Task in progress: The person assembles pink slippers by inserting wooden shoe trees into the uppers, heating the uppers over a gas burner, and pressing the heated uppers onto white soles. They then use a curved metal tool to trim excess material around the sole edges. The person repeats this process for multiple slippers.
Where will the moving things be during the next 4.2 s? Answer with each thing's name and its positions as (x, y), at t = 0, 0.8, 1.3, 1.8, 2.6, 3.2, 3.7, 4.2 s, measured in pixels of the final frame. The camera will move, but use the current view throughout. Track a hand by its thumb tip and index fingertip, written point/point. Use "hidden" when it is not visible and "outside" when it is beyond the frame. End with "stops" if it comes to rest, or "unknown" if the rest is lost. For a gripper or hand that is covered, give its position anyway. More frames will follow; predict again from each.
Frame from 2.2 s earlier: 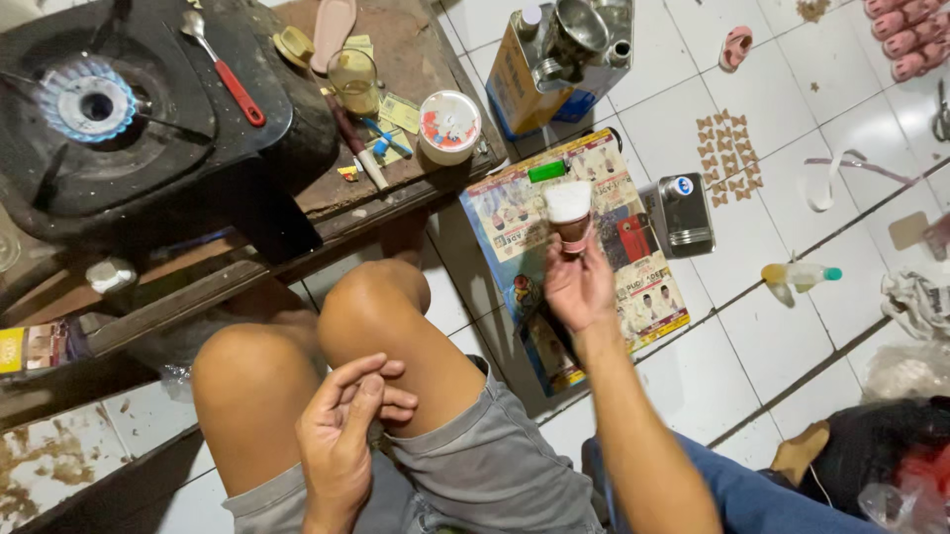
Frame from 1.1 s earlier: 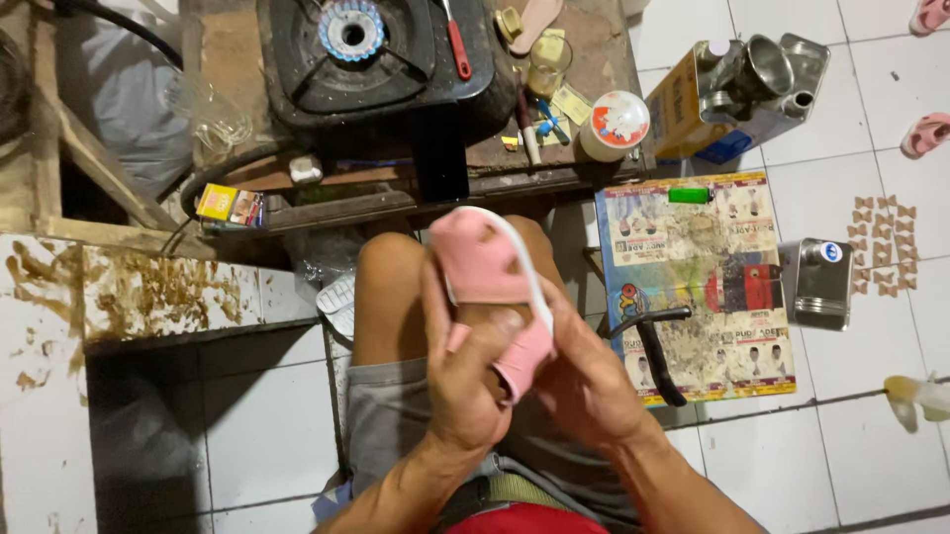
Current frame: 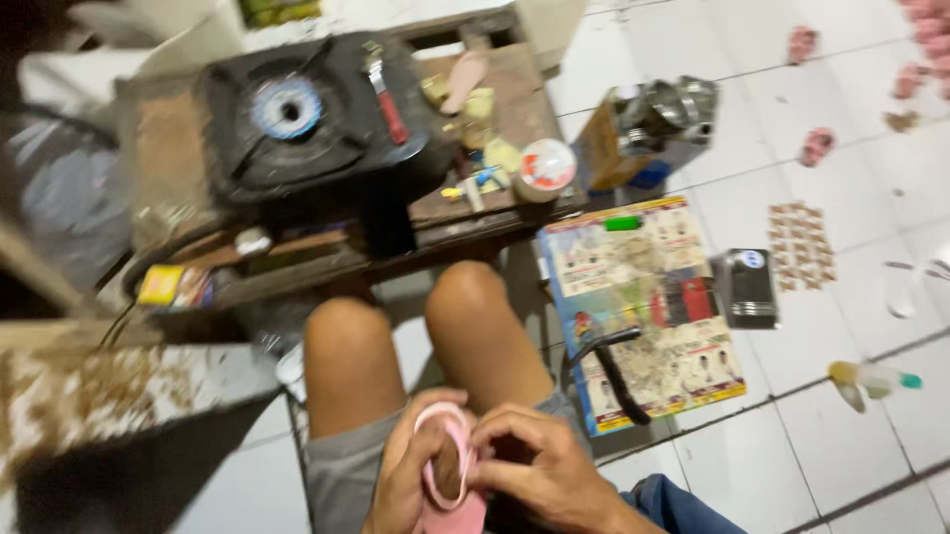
pink sandal with white sole: (448, 475) (437, 449) (384, 411) (442, 358) (471, 401) (503, 414) (758, 76) (758, 76)
wooden shoe last: (445, 467) (549, 327) (593, 268) (605, 279) (605, 279) (605, 279) (605, 279) (594, 267)
left hand: (438, 425)/(458, 401) (465, 396)/(463, 410) (378, 330)/(421, 342) (358, 289)/(429, 284) (392, 317)/(457, 296) (433, 357)/(467, 336) (414, 377)/(435, 367) (469, 367)/(459, 338)

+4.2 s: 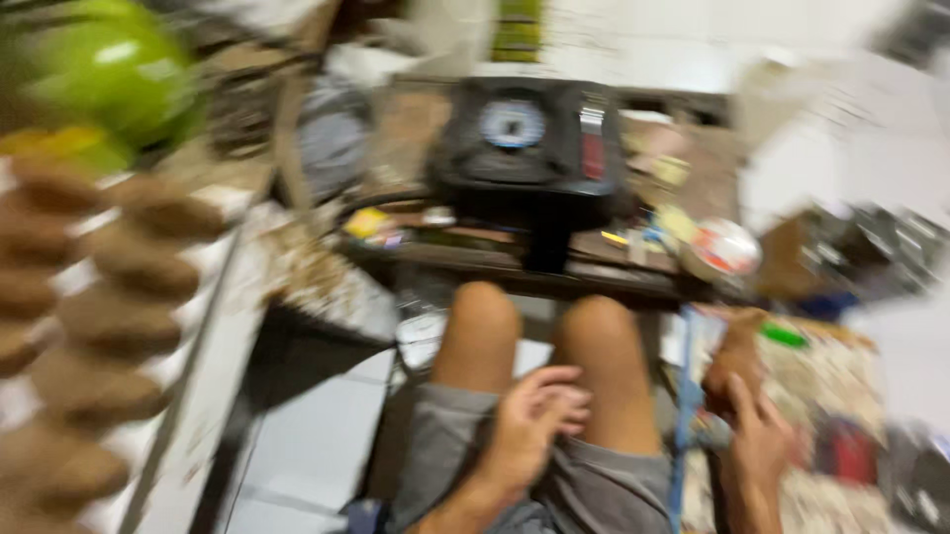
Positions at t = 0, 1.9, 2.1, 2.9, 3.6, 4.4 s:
pink sandal upper on wooden last: hidden outside outside (700, 329) (704, 303) (676, 303)
left hand: (573, 396)/(570, 368) outside outside (438, 334)/(441, 333) (424, 357)/(419, 342) (411, 365)/(403, 351)
right hand: (735, 377)/(735, 368) (641, 328)/(647, 294) (570, 373)/(575, 313) (734, 294)/(685, 301) (763, 265)/(687, 258) (723, 263)/(657, 250)

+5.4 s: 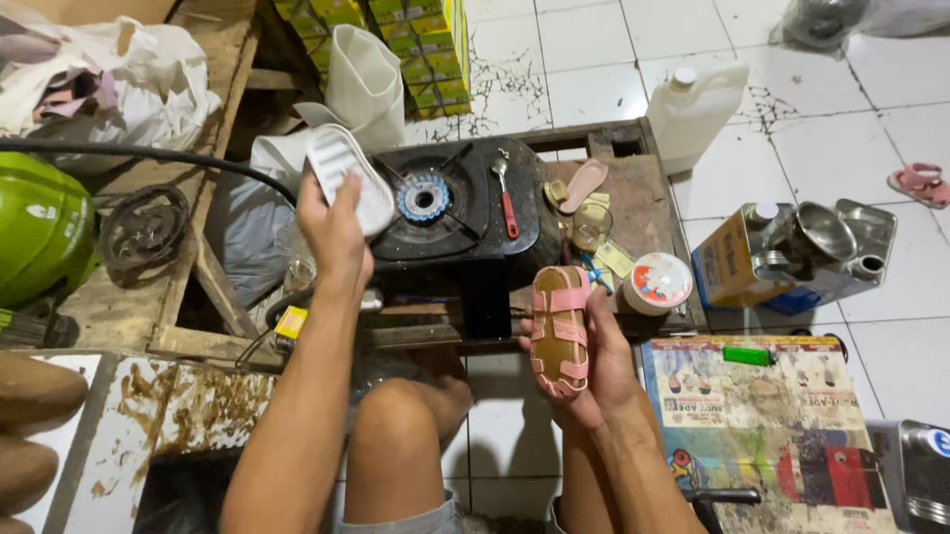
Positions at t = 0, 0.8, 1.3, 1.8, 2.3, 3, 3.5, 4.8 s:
pink sandal upper on wooden last: (561, 331) (552, 400) (522, 408) (518, 394) (529, 358) (549, 353) (592, 348) (479, 186)
white sandal sole: (350, 178) (382, 483) (382, 483) (412, 471) (353, 326) (343, 151) (413, 163) (482, 362)
left hand: (354, 172)/(338, 154) (480, 383)/(496, 339) (462, 353)/(476, 346) (422, 413)/(409, 367) (343, 343)/(355, 301) (370, 147)/(327, 137) (429, 188)/(395, 144) (457, 330)/(483, 312)
right hand: (602, 291)/(548, 288) (555, 335)/(511, 355) (528, 342)/(485, 384) (533, 333)/(481, 365) (564, 307)/(505, 324) (580, 309)/(534, 308) (625, 310)/(578, 307) (452, 183)/(470, 163)

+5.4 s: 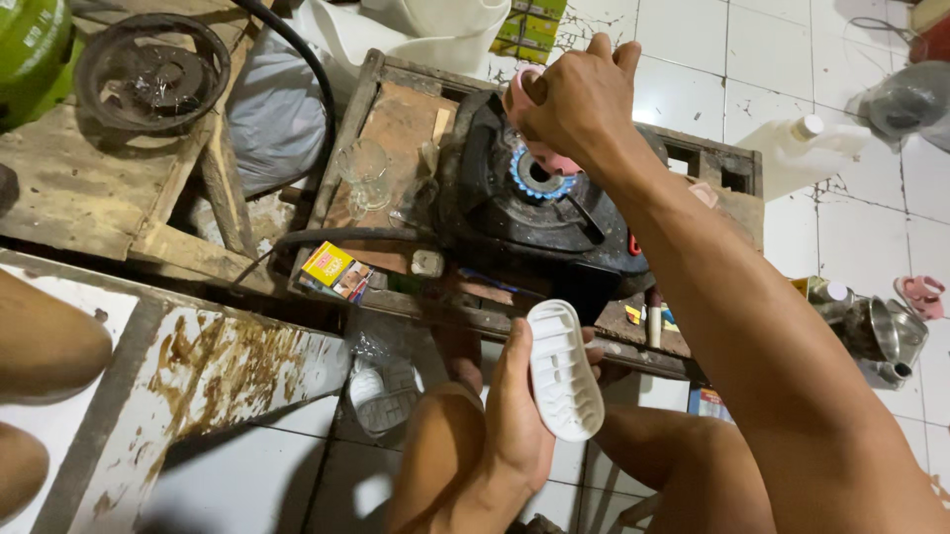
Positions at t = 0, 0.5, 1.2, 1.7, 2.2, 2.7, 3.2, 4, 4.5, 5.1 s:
pink sandal upper on wooden last: (540, 125) (701, 288) outside outside outside outside outside outside outside outside
white sandal sole: (563, 369) (563, 364) (569, 505) (548, 501) (552, 514) outside outside outside outside outside
left hand: (514, 325)/(572, 319) (504, 309)/(568, 286) (537, 513)/(568, 438) (525, 516)/(559, 453) outside/(556, 474) outside outside outside outside outside
right hand: (519, 92)/(547, 110) (748, 258)/(678, 248) outside/(638, 495) outside/(628, 505) outside/(624, 521) outside outside outside outside outside

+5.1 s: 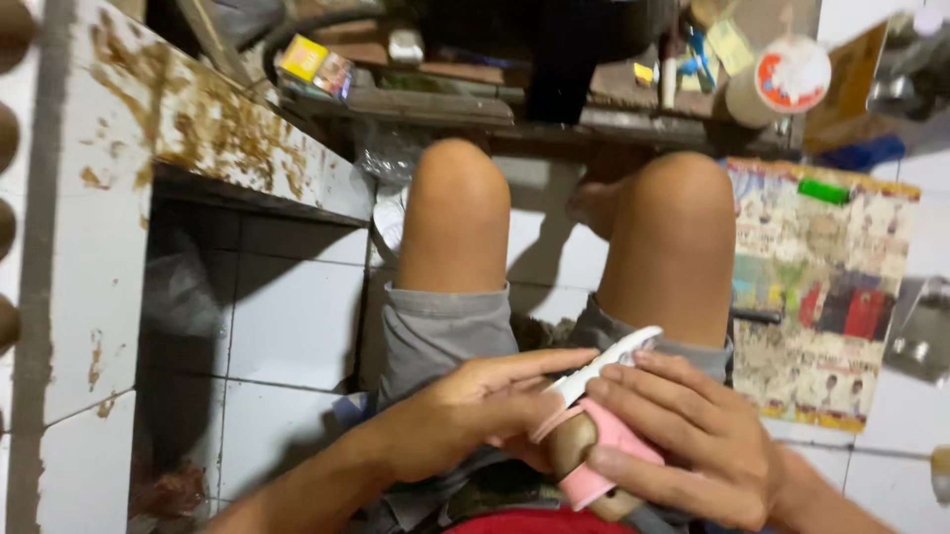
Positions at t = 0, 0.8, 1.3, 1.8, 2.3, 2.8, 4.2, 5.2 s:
pink sandal upper on wooden last: (601, 449) (587, 500) (567, 506) (565, 506) (567, 515) (534, 266) (557, 309) (541, 367)
white sandal sole: (597, 375) (575, 419) (560, 423) (560, 436) (563, 462) (576, 294) hidden (567, 318)
left hand: (544, 391)/(592, 364) (541, 420)/(590, 401) (522, 436)/(559, 436) (516, 445)/(548, 461) outside/(567, 467) (565, 328)/(541, 227) (595, 365)/(539, 234) (541, 360)/(552, 305)
right hand: (616, 469)/(602, 440) (600, 497)/(617, 415) (570, 509)/(595, 433) (566, 515)/(592, 445) (568, 526)/(599, 393) (560, 381)/(614, 294) (562, 372)/(546, 322) (593, 356)/(590, 308)

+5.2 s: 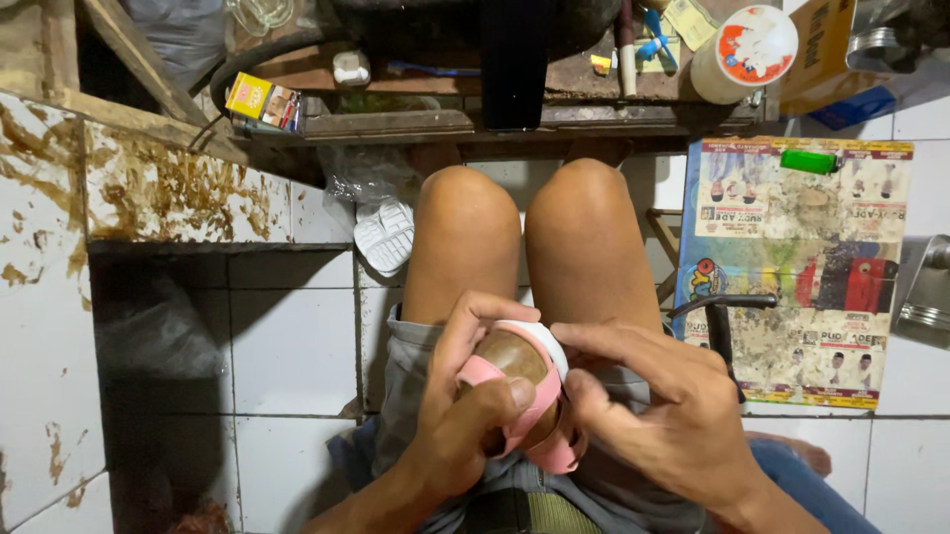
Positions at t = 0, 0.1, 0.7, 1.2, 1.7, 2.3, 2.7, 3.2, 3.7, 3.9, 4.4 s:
pink sandal upper on wooden last: (518, 395) (517, 387) (560, 449) (537, 367) (542, 379) (540, 370) (541, 351) (537, 336) (555, 466) (549, 401) (561, 410)
white sandal sole: (540, 340) (536, 334) (558, 382) (577, 365) (579, 379) (580, 368) (576, 347) (569, 321) (603, 452) (589, 371) (599, 379)
cobbler's hammer with curved metal head: (720, 332) (720, 332) (711, 312) (725, 350) (699, 351) (704, 408) (707, 431) (705, 448) (728, 421) (727, 365) (722, 327)
left hand: (515, 389)/(525, 326) (511, 386)/(519, 321) (619, 473)/(541, 414) (518, 328)/(545, 277) (525, 361)/(558, 317) (512, 346)/(551, 299) (518, 325)/(542, 275) (490, 282)/(510, 250) (567, 476)/(582, 416) (583, 435)/(567, 375) (590, 435)/(582, 388)
right hand: (571, 376)/(562, 327) (575, 377)/(565, 327) (688, 325)/(719, 276) (703, 333)/(652, 317) (639, 369)/(606, 352) (640, 421)/(610, 399) (637, 427)/(617, 397) (667, 436)/(627, 396) (699, 404)/(631, 394) (701, 368)/(634, 359) (677, 382)/(629, 364)

